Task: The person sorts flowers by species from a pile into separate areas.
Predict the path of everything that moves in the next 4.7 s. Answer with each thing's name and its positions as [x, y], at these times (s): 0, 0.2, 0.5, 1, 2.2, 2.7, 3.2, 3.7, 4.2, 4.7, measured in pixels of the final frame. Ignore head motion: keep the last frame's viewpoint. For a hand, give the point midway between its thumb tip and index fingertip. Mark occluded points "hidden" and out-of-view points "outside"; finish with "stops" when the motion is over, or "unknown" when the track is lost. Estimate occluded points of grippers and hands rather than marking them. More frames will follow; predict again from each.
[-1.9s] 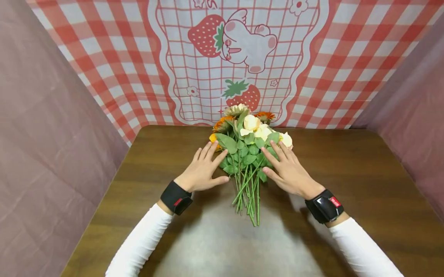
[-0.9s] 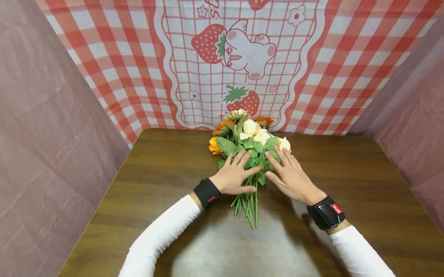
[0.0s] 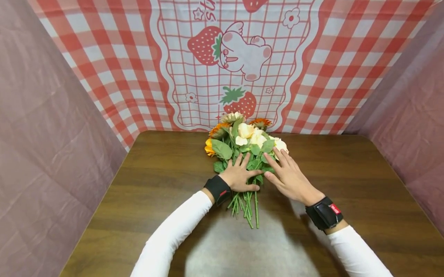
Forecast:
bunch of mixed flowers: [241, 156] [241, 156] [238, 157] [232, 158] hidden hidden hidden [193, 161] [187, 160] [179, 161]

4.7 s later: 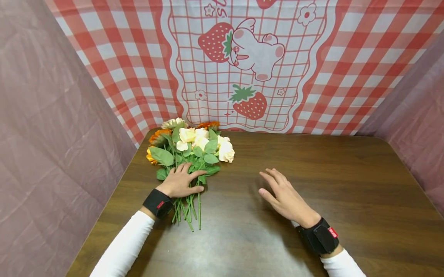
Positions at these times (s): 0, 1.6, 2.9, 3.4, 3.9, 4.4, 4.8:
bunch of mixed flowers: [187, 159] [169, 160] stops
cream rose with leafy stem: hidden [185, 167] [183, 165] [185, 157] [221, 159] [246, 168] [250, 167]
left hand: [209, 179] [188, 178] [175, 181] [177, 175] [217, 178] [249, 193] [238, 184]

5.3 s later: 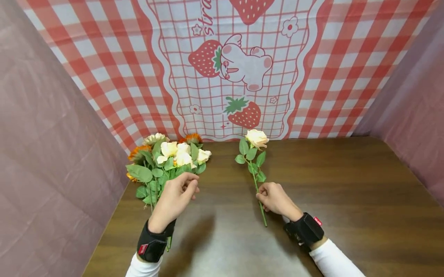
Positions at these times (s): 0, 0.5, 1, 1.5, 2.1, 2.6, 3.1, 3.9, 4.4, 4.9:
cream rose with leafy stem: [176, 174] [176, 174] [176, 174] [176, 174] [176, 174] [173, 182] [170, 180] [183, 162] [218, 176] [228, 180]
left hand: [204, 180] [205, 182] [191, 179] [181, 196] [179, 196] [179, 195] [180, 190] [197, 177] [232, 198] [239, 202]
right hand: [261, 195] [264, 198] [266, 186] [265, 190] [264, 203] [262, 195] [265, 192] [243, 203] [234, 206] [236, 209]

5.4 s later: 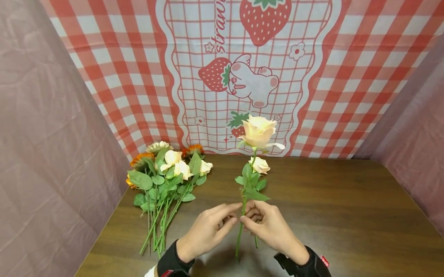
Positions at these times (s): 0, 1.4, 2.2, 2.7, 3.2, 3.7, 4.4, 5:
cream rose with leafy stem: [247, 186] [267, 196] stops
cream rose with leafy stem: [160, 185] [160, 185] [160, 185] [160, 185] [160, 185] [160, 185] [163, 183] [167, 178]
left hand: [243, 212] [234, 204] [234, 205] [221, 200] [169, 192] [163, 205] [165, 203] [169, 193]
right hand: [246, 216] [273, 212] [269, 212] [271, 208] [271, 200] [269, 199] [267, 202] [266, 202]

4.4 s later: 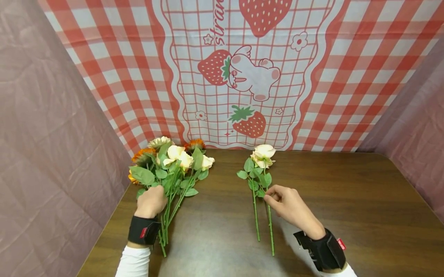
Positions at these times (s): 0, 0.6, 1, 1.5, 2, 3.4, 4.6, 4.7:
cream rose with leafy stem: [164, 179] [168, 174] [163, 171] [158, 163] [167, 158] [225, 173] [272, 172] [279, 175]
left hand: [167, 199] [171, 189] [167, 186] [163, 176] [167, 173] [228, 206] [242, 210] [242, 210]
right hand: [268, 197] [267, 197] [266, 198] [266, 199] [265, 200] [236, 220] [269, 194] [274, 194]

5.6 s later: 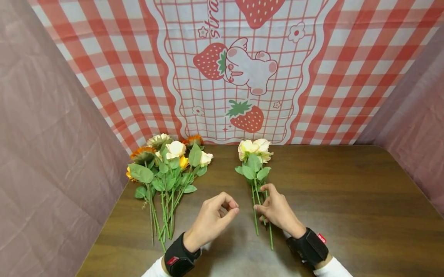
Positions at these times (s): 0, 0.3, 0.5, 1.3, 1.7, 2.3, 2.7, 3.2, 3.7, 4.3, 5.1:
cream rose with leafy stem: [173, 182] [173, 182] [173, 182] [173, 182] [173, 182] [173, 182] [173, 182] [173, 182] [172, 180] [172, 167] [206, 168]
left hand: [241, 208] [241, 209] [241, 209] [241, 212] [241, 212] [236, 208] [188, 196] [178, 203] [174, 199] [179, 191] [214, 201]
right hand: [261, 200] [256, 205] [255, 206] [253, 210] [254, 208] [255, 213] [255, 209] [256, 208] [256, 208] [255, 209] [246, 214]

